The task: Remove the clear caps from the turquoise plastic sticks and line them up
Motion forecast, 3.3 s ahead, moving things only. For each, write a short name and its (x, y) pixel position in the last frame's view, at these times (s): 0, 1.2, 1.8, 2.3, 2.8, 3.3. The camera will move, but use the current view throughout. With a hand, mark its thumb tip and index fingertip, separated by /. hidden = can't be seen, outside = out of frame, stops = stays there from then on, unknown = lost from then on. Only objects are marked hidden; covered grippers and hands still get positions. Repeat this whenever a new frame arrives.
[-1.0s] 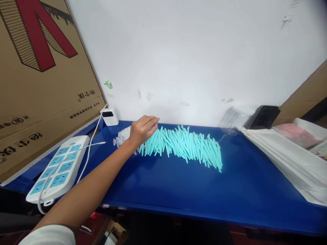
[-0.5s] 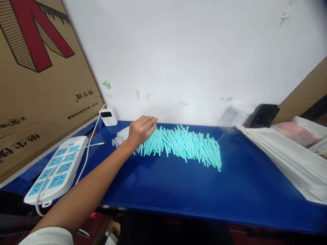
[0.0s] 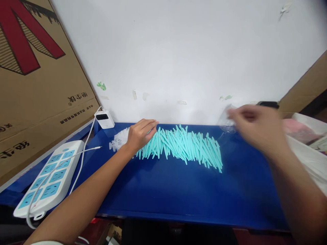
turquoise plastic stick: hidden (184, 137) (183, 141) (185, 133) (224, 133) (216, 134)
clear plastic cap: hidden (172, 133) (177, 140) (178, 132) (220, 131) (214, 132)
left hand: (155, 128)/(160, 124) (170, 135)/(171, 133) (175, 140)/(176, 139) (171, 139)/(173, 134) (160, 132)/(159, 132) (150, 125)/(146, 128)

